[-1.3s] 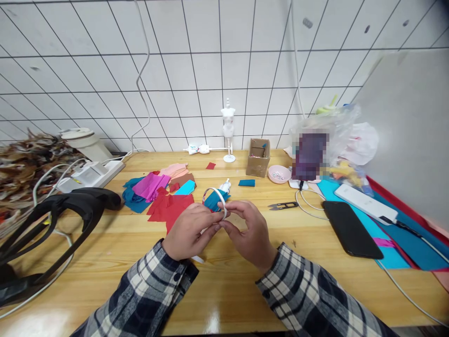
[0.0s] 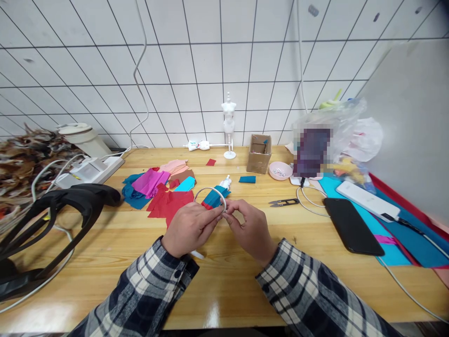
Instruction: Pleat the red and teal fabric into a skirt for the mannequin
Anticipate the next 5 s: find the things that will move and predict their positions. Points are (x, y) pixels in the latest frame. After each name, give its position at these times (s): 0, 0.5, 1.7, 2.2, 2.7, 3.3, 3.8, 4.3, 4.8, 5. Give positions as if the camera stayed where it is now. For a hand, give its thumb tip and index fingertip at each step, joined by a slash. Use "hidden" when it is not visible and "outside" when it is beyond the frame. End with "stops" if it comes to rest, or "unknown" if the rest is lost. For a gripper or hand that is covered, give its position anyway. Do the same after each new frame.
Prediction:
thin white tape roll: (210, 203) (209, 205) (166, 200) stops
small piece of white tape: hidden hidden (218, 220) (220, 217) (220, 205) (223, 208) (219, 213) (214, 218) (216, 213) (217, 214)
left hand: (218, 217)/(223, 211) (217, 216)/(219, 216) (213, 214)/(213, 216) (220, 221)/(220, 231) (206, 216)/(228, 211) (221, 223)/(231, 218) (218, 216)/(219, 224) (213, 216)/(218, 222) (215, 215)/(220, 221) (217, 216)/(218, 225)
right hand: (225, 214)/(226, 213) (229, 213)/(225, 215) (221, 219)/(223, 222) (227, 212)/(229, 205) (225, 216)/(221, 209) (228, 212)/(224, 213) (222, 215)/(218, 216) (220, 218)/(213, 217) (222, 217)/(216, 215) (221, 218)/(217, 216)

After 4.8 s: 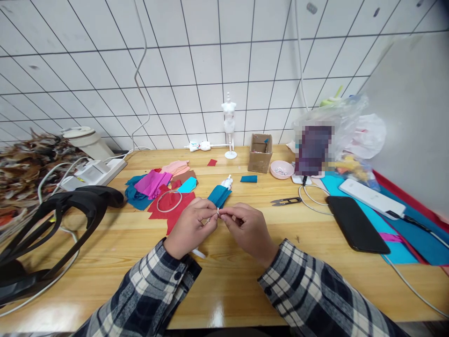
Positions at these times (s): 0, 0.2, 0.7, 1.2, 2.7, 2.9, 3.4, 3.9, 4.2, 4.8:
small white mannequin with teal and red skirt: (218, 197) (218, 197) (218, 197) (218, 197) (218, 197) (218, 197) (223, 219) (221, 213) (223, 213) (226, 217)
left hand: (217, 214)/(222, 220) (219, 216)/(220, 224) (219, 220)/(224, 225) (213, 220)/(223, 223) (218, 219)/(222, 224) (220, 218)/(218, 217) (193, 241)/(192, 241) (228, 202)/(224, 190) (226, 204)/(226, 204) (229, 204)/(230, 206)
right hand: (224, 216)/(218, 214) (223, 217)/(219, 215) (226, 215)/(229, 217) (251, 170)/(250, 167) (222, 217)/(219, 218) (229, 209)/(227, 210) (247, 193)/(244, 178) (244, 193)/(243, 183) (235, 207)/(239, 184) (234, 206)/(233, 192)

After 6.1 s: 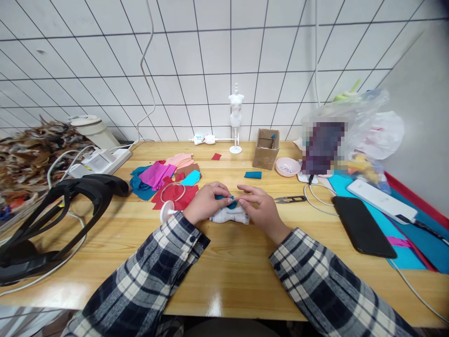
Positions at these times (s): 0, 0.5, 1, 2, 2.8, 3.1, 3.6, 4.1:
left hand: (233, 200)/(233, 201) (238, 203)/(235, 203) (217, 224)/(211, 219) (214, 216)/(207, 211) (208, 211)/(204, 218) (210, 207)/(208, 192) (222, 228)/(220, 198) (222, 221)/(222, 205)
right hand: (241, 199)/(235, 198) (239, 203)/(237, 202) (238, 209)/(238, 210) (241, 211)/(237, 211) (241, 207)/(236, 206) stops

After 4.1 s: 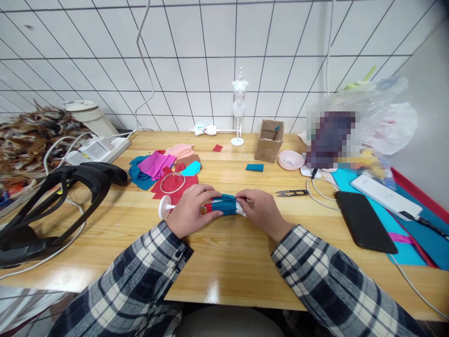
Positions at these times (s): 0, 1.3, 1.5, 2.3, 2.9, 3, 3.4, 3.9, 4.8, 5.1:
small white mannequin with teal and red skirt: (224, 205) (225, 206) (224, 205) (237, 165) (238, 194) (251, 195) (250, 174) (235, 173) (211, 190) (216, 194)
left hand: (222, 212)/(221, 196) (218, 213)/(215, 203) (218, 214)/(215, 201) (216, 139)/(220, 128) (255, 204)/(264, 176) (261, 196)/(268, 181) (247, 156)/(259, 162) (232, 153)/(250, 151) (209, 198)/(196, 171) (215, 205)/(216, 181)
right hand: (239, 199)/(235, 199) (244, 203)/(237, 190) (239, 221)/(236, 194) (264, 158)/(245, 142) (269, 177)/(242, 186) (271, 171)/(242, 181) (264, 143)/(250, 114) (247, 145)/(244, 129) (233, 194)/(234, 192) (235, 191)/(234, 189)

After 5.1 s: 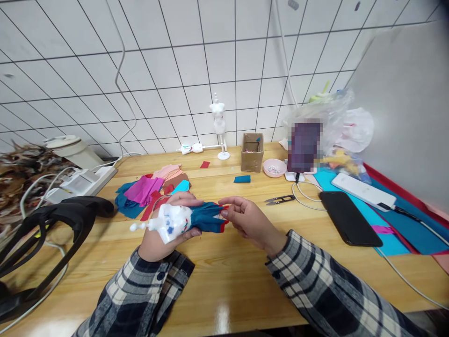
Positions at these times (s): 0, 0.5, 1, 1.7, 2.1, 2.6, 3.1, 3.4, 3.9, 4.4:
small white mannequin with teal and red skirt: (202, 216) (199, 218) (198, 216) (199, 217) (200, 216) (201, 216) (212, 224) (213, 221) (214, 221) (212, 216)
left hand: (202, 228)/(200, 203) (198, 226)/(196, 208) (195, 223)/(193, 209) (199, 226)/(197, 212) (199, 224)/(197, 211) (199, 221)/(198, 210) (216, 230)/(214, 218) (216, 229)/(213, 217) (219, 234)/(215, 216) (215, 223)/(209, 210)
right hand: (220, 210)/(222, 207) (221, 216)/(223, 219) (220, 227)/(218, 217) (222, 211)/(222, 220) (220, 218)/(221, 217) (224, 210)/(225, 213) (217, 259)/(217, 226) (224, 231)/(220, 230) (225, 233)/(221, 230) (225, 227)/(225, 225)

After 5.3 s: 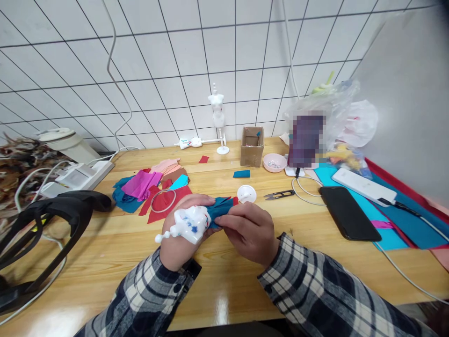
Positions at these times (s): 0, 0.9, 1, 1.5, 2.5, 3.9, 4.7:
small white mannequin with teal and red skirt: (216, 213) (202, 203) (206, 206) (213, 213) (201, 208) (228, 172) (226, 171)
left hand: (219, 220)/(212, 204) (197, 205)/(193, 192) (201, 210)/(196, 194) (213, 224)/(210, 205) (195, 206)/(195, 195) (211, 171)/(201, 160) (212, 161)/(211, 164)
right hand: (226, 224)/(216, 223) (223, 223)/(222, 211) (218, 227)/(220, 212) (222, 221)/(222, 218) (217, 225)/(219, 213) (228, 204)/(224, 206) (230, 201)/(231, 208)

